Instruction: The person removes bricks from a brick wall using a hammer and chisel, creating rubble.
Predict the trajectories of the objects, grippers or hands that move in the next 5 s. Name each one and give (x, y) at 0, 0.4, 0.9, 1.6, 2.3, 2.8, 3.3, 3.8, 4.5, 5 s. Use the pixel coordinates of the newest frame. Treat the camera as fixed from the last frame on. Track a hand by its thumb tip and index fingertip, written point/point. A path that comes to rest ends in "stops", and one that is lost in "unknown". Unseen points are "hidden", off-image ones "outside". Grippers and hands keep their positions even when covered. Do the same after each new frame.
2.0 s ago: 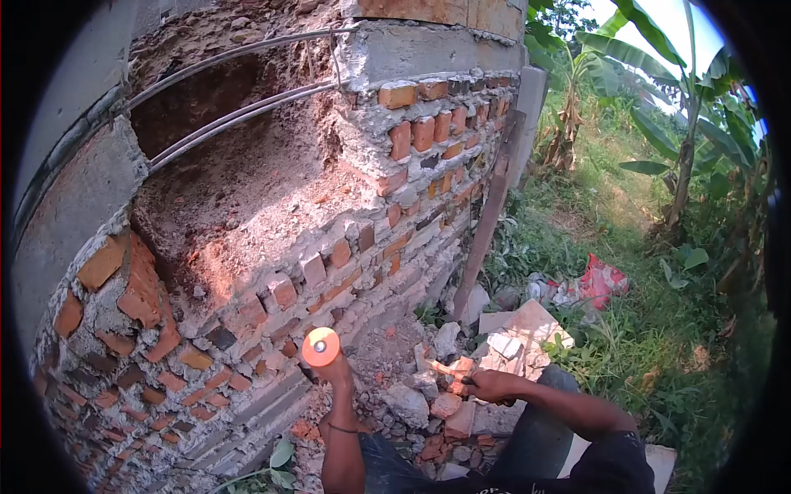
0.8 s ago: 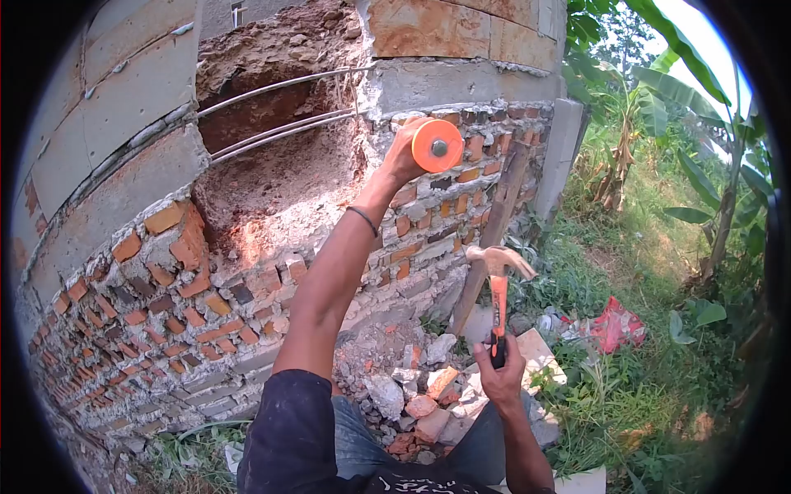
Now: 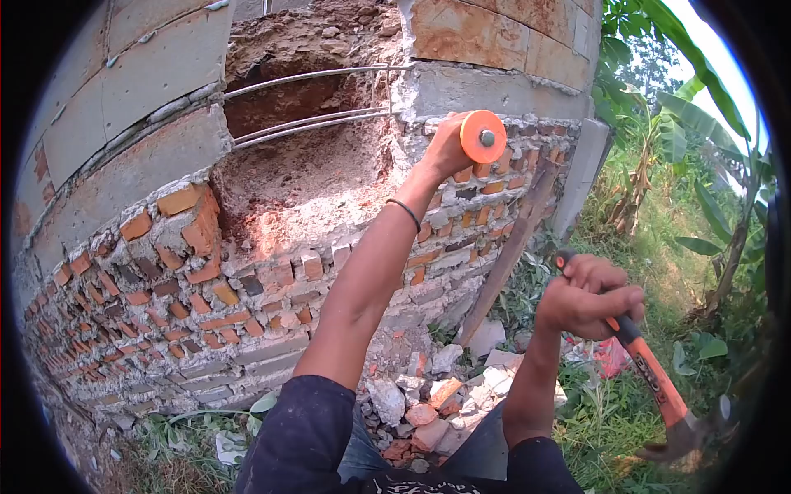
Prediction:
chisel with orange hand guard: (476, 136) (471, 134) (469, 135) (467, 138) (464, 137) (464, 137) (464, 138) (465, 138) (452, 148) (452, 148)
claw hammer with orange and black handle: (646, 364) (700, 366) (683, 355) (591, 216) (691, 356) (657, 328) (647, 304) (648, 317) (646, 341) (712, 415)
left hand: (493, 142)/(491, 127) (494, 142)/(492, 128) (492, 142)/(490, 126) (490, 143)/(486, 129) (485, 137)/(482, 126) (486, 137)/(481, 126) (485, 137)/(480, 126) (483, 140)/(479, 129) (294, 119)/(277, 131) (291, 118)/(279, 131)
right hand: (636, 284)/(611, 286) (685, 258)/(663, 279) (683, 250)/(664, 266) (539, 251)/(542, 262) (671, 235)/(653, 266) (646, 226)/(626, 252) (612, 230)/(608, 235) (618, 234)/(604, 248) (626, 281)/(603, 296) (733, 312)/(715, 328)

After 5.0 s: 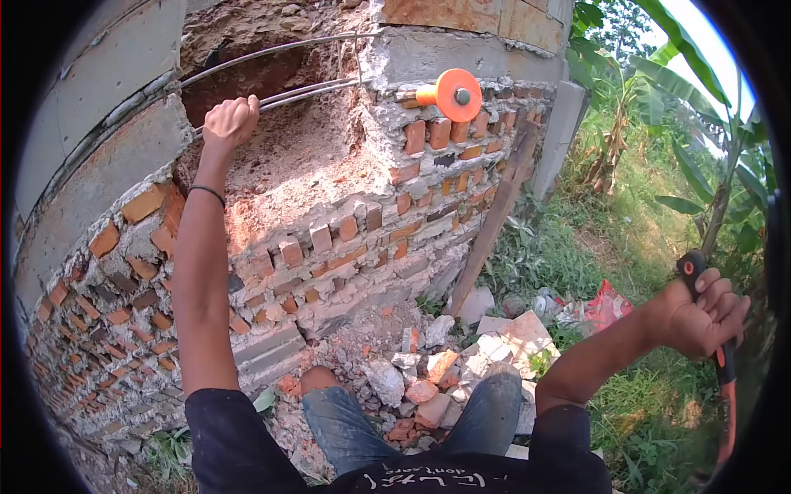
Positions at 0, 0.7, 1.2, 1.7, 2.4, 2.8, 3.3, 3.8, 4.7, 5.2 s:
claw hammer with orange and black handle: (726, 377) (740, 373) (751, 346) (638, 279) (695, 294) (452, 220) (732, 402) (721, 331) (632, 308) (624, 211)
right hand: (739, 275)/(722, 290) (762, 302)/(746, 318) (748, 290)/(730, 322) (569, 265)/(580, 288) (640, 265)/(644, 287) (434, 266)/(438, 264) (760, 322)/(737, 332) (686, 286)/(680, 309) (603, 234)/(598, 249) (591, 233)/(599, 245)

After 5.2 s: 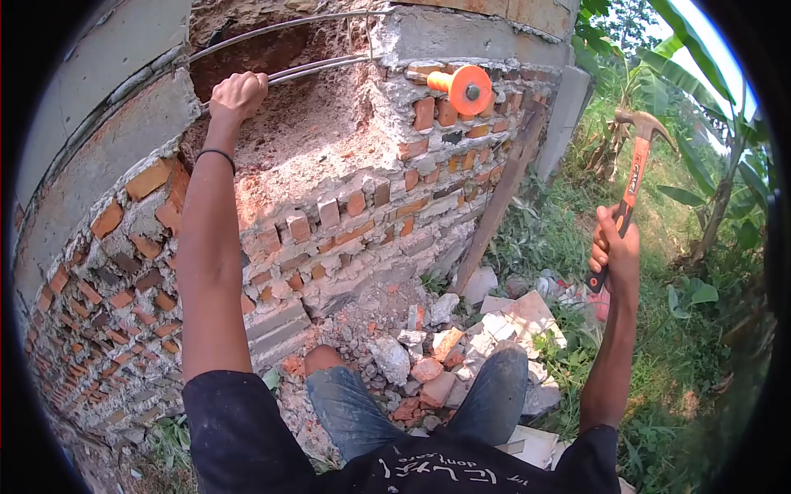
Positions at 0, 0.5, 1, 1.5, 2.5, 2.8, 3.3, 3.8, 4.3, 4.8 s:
claw hammer with orange and black handle: (632, 188) (594, 156) (644, 242) (700, 246) (514, 200) (733, 296) (735, 290) (593, 235) (462, 188) (592, 247)
right hand: (601, 208)/(607, 220) (573, 173)/(564, 194) (594, 249)/(559, 228) (686, 273)/(652, 226) (482, 224)/(481, 241) (766, 309)/(755, 308) (716, 248)/(710, 267) (530, 246)/(544, 266) (435, 230)/(443, 234) unknown

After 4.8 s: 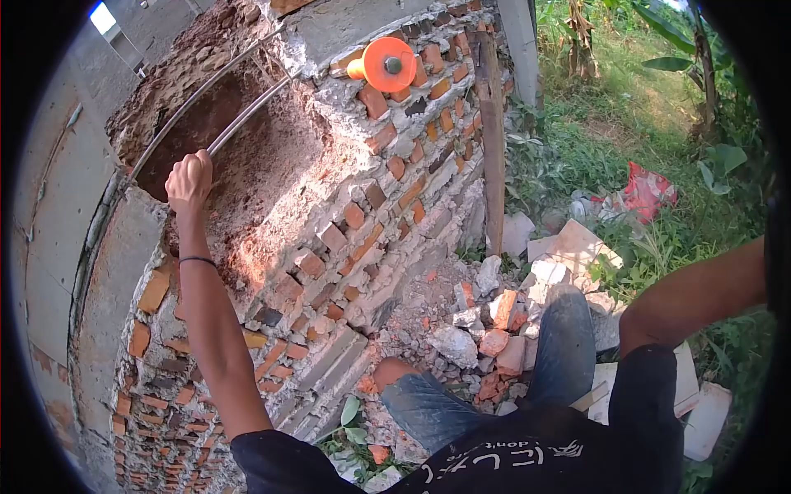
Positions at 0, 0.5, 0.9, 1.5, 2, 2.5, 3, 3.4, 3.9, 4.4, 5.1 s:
claw hammer with orange and black handle: (600, 165) (767, 216) (486, 168) (427, 155) (566, 160) (739, 206) (571, 184) (524, 133) (747, 201) (669, 194) (668, 206)

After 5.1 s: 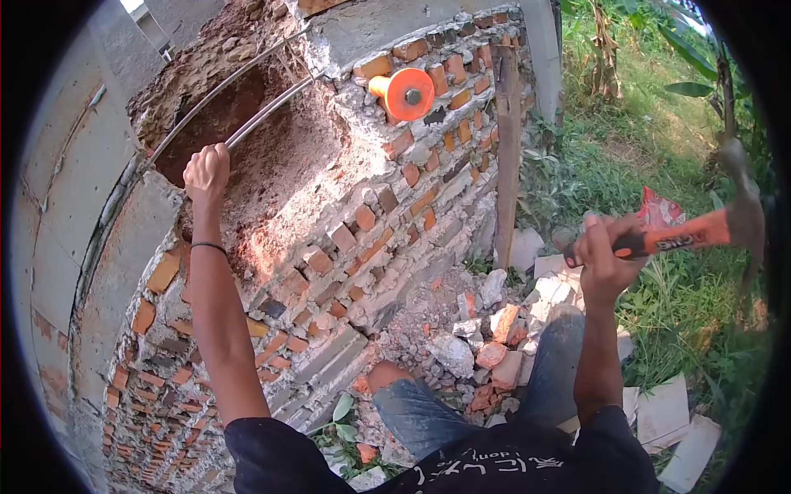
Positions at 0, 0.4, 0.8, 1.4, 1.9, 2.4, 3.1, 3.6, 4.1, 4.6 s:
chisel with orange hand guard: (397, 91) (397, 91) (397, 91) (397, 91) (397, 91) (397, 91) (397, 91) (397, 91) (397, 91) (408, 121)
claw hammer with orange and black handle: (670, 238) (431, 204) (722, 310) (726, 269) (566, 194) (468, 181) (497, 216) (460, 187) (485, 220) (493, 341)
left hand: (220, 154)/(218, 153) (212, 150)/(210, 148) (221, 154)/(218, 152) (221, 152)/(218, 151) (218, 153)/(216, 152) (217, 153)/(214, 156) (219, 152)/(216, 154) (219, 154)/(216, 160) (218, 153)/(214, 157) (383, 127)/(368, 142)
right hand: (590, 222)/(604, 248) (439, 242)/(443, 243) (684, 217)/(682, 242) (697, 209)/(690, 238) (502, 215)/(521, 228) (434, 222)/(450, 228) (459, 252)/(472, 260) (435, 231)/(447, 237) (463, 264)/(475, 267) (496, 376)/(497, 360)

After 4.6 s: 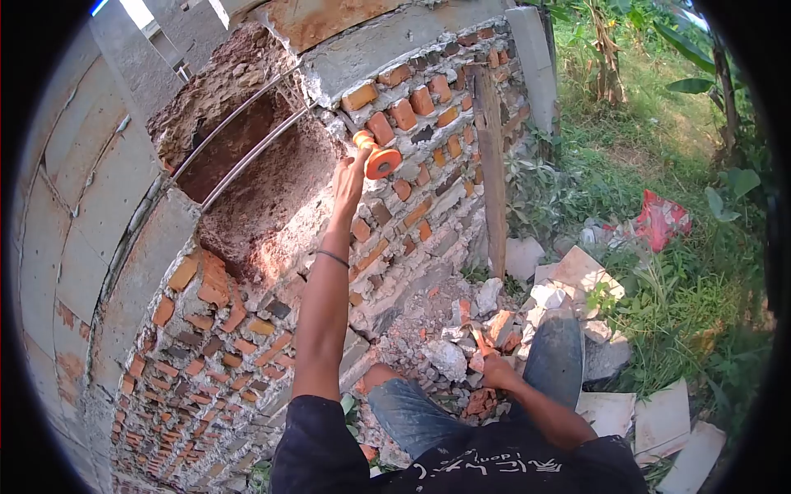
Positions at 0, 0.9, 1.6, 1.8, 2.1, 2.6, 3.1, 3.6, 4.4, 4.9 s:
chisel with orange hand guard: (370, 148) (319, 208) (315, 201) (348, 194) (352, 218) (337, 216) (312, 208) (307, 204) (292, 204) (310, 229)
left hand: (366, 150)/(358, 163) (326, 212)/(325, 219) (316, 207)/(313, 209) (344, 211)/(342, 212) (349, 233)/(347, 230) (339, 213)/(324, 230) (307, 210)/(295, 212) (301, 220)/(298, 216) (300, 214)/(297, 213) (317, 240)/(315, 235)
right hand: (484, 378)/(486, 363) (478, 364)/(489, 353) (485, 367)/(491, 351) (485, 366)/(492, 351) (483, 368)/(491, 350) (480, 366)/(491, 353) (483, 367)/(493, 349) (478, 367)/(492, 353) (482, 368)/(491, 342) (479, 370)/(490, 347)

